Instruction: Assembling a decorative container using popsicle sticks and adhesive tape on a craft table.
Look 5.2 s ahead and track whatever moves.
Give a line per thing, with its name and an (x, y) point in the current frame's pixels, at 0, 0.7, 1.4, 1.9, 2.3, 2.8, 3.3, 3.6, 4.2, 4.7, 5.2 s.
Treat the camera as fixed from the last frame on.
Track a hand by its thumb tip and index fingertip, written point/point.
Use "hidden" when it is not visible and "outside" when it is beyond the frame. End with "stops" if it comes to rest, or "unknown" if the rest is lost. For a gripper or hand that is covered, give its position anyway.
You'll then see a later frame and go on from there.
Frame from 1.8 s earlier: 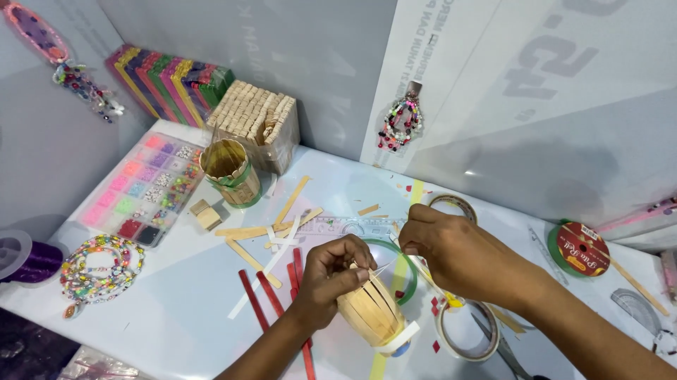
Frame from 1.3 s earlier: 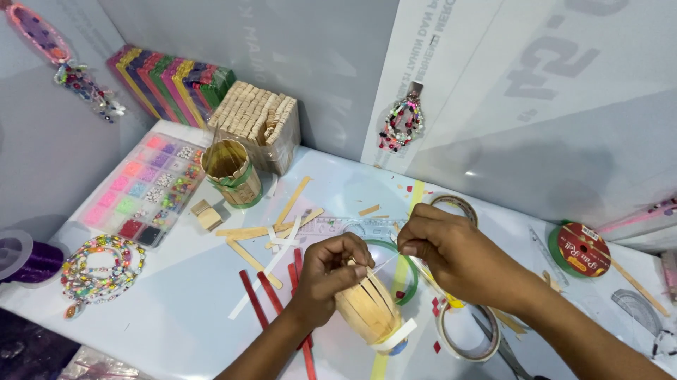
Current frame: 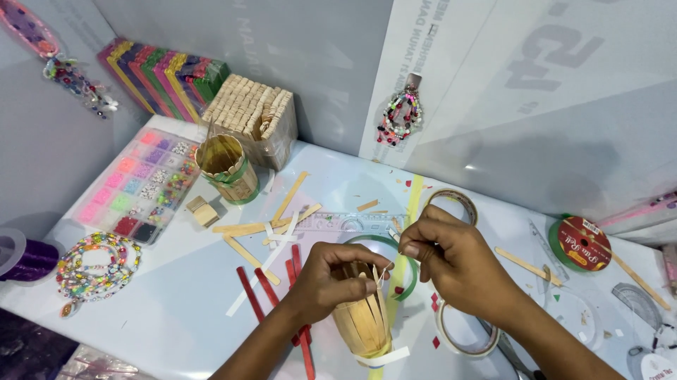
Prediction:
popsicle stick container with white tape: (362, 316) (390, 291) (402, 318) (397, 314) (413, 292) (413, 299) (403, 303) (398, 286) (395, 280) (382, 270) (392, 269)
thin white string: (382, 277) (400, 281) (412, 295) (408, 300) (414, 284) (415, 287) (410, 305) (403, 292) (397, 285) stops
left hand: (376, 286)/(390, 267) (408, 312)/(391, 265) (412, 300)/(412, 299) (402, 297)/(403, 296) (400, 298)/(404, 294) (410, 299)/(414, 300) (404, 302)/(407, 301) (389, 289)/(390, 291) (386, 290)/(392, 288) (384, 287)/(385, 292) (380, 281)/(388, 285)
right hand: (409, 245)/(404, 257) (431, 253)/(424, 263) (423, 270)/(416, 283) (452, 270)/(439, 274) (434, 265)/(435, 286) (426, 273)/(428, 292) (439, 255)/(433, 278) (433, 252)/(427, 252) (404, 294)/(399, 288) (398, 286)/(407, 290) (403, 284)/(401, 280)

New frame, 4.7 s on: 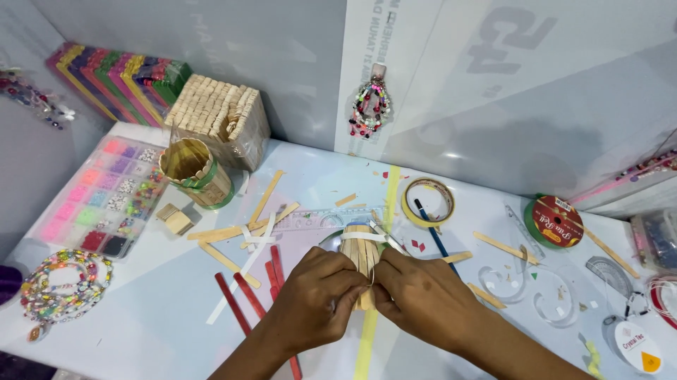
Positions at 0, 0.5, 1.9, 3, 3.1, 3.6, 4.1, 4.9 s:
thin white string: (371, 277) (372, 277) (368, 273) (369, 274) (370, 271) (358, 270) (358, 270) (355, 264)
left hand: (362, 283)/(363, 288) (358, 278)/(366, 281) (352, 280)/(360, 287) (349, 276)/(359, 283) (348, 276)/(360, 282) (357, 277)/(357, 280) (353, 275)/(358, 282) (355, 285)/(348, 289)
right hand: (378, 281)/(387, 284) (381, 279)/(380, 275) (387, 263)/(390, 278) (379, 252)/(385, 256) (385, 235)/(388, 236) (357, 288)/(351, 265) (372, 250)/(375, 251) (359, 267)/(362, 275)

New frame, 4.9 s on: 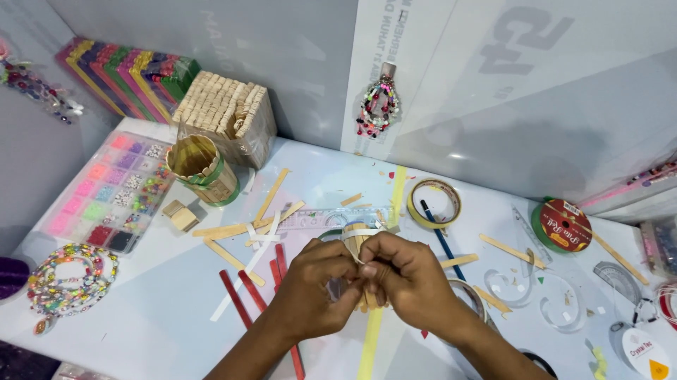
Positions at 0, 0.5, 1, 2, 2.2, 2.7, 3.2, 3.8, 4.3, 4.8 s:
popsicle stick container with white tape: (363, 266) (363, 270) (370, 298) (392, 274) (406, 264) (407, 259) (411, 261) (423, 282) (426, 285) (423, 280)
thin white string: (360, 263) (358, 272) (367, 280) (350, 246) (381, 264) (378, 253) (380, 249) (410, 284) (408, 284) (421, 300)
left hand: (359, 284)/(353, 289) (364, 278)/(360, 282) (361, 279)/(363, 276) (331, 237)/(333, 241) (331, 234)/(333, 245) (331, 232)/(342, 246) (343, 239)/(358, 247) (402, 266)/(406, 241) (410, 247)/(421, 224) (436, 320)/(429, 240)
right hand: (364, 266)/(367, 274) (364, 250)/(364, 254) (408, 257)/(372, 233) (360, 302)/(379, 257) (379, 294)/(377, 263) (389, 281)/(376, 254) (404, 282)/(381, 250) (434, 310)/(387, 253) (444, 306)/(387, 253) (458, 292)/(406, 255)

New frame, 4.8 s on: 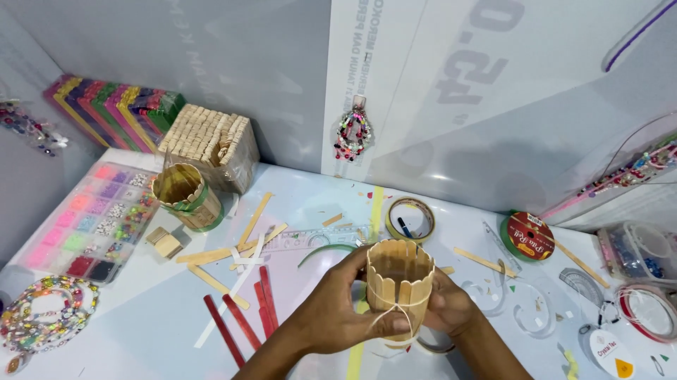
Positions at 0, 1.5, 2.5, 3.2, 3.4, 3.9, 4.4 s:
popsicle stick container with white tape: (399, 288) (352, 281) (334, 254) (319, 243) (317, 242) (308, 243) (321, 253)
thin white string: (398, 307) (358, 273) (329, 240) (313, 229) (311, 229) (303, 233) (320, 248)
left hand: (408, 322)/(402, 251) (366, 281)/(373, 265) (329, 236)/(335, 221) (310, 225)/(316, 212) (306, 225)/(313, 209) (306, 238)/(309, 211) (323, 258)/(314, 205)
right hand: (431, 298)/(384, 267) (358, 244)/(364, 258) (389, 239)/(379, 232) (348, 266)/(349, 269) (355, 261)/(355, 265) (354, 282)/(347, 271) (384, 244)/(379, 230)

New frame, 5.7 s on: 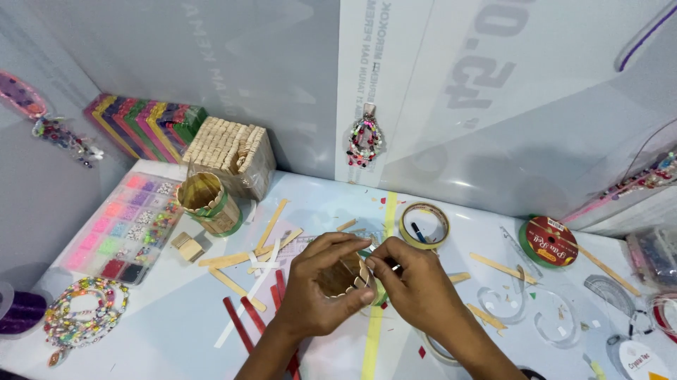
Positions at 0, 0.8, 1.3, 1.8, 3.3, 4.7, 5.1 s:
popsicle stick container with white tape: (344, 280) (352, 301) (351, 312) (348, 311) (347, 320) (347, 282) (364, 264)
thin white string: (363, 270) (359, 276) (357, 283) (354, 288) (360, 283) (353, 276) (374, 262)
left hand: (374, 292)/(369, 240) (349, 275)/(355, 270) (344, 287)/(348, 283) (348, 282)/(349, 280) (344, 289)/(346, 286) (333, 284)/(349, 244) (351, 263)/(351, 252)
right hand: (373, 262)/(376, 271) (371, 265)/(371, 275) (377, 260)/(378, 275) (374, 266)/(366, 280) (372, 255)/(376, 267) (349, 318)/(346, 286) (351, 295)/(373, 251)

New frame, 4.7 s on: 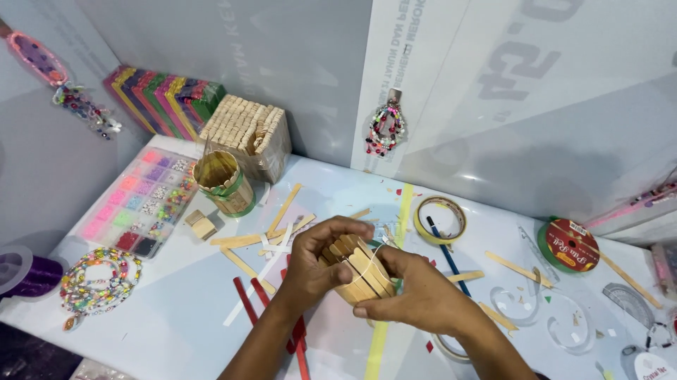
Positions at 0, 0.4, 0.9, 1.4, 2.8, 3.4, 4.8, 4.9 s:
popsicle stick container with white tape: (360, 272) (378, 255) (382, 257) (379, 257) stops
thin white string: (366, 266) (389, 253) (391, 259) (382, 261) stops
left hand: (348, 273)/(365, 234) (366, 253)/(366, 242) (372, 258)/(365, 254) (368, 254)/(363, 258) (364, 250)/(360, 259) (363, 250)/(358, 259) (361, 244)/(363, 237) (365, 245)/(364, 245)
right hand: (359, 308)/(357, 275) (363, 286)/(387, 243) (364, 286)/(376, 253) (361, 281)/(387, 250) (361, 284)/(381, 256) (359, 282)/(377, 257) (356, 285)/(367, 225) (354, 285)/(359, 246)

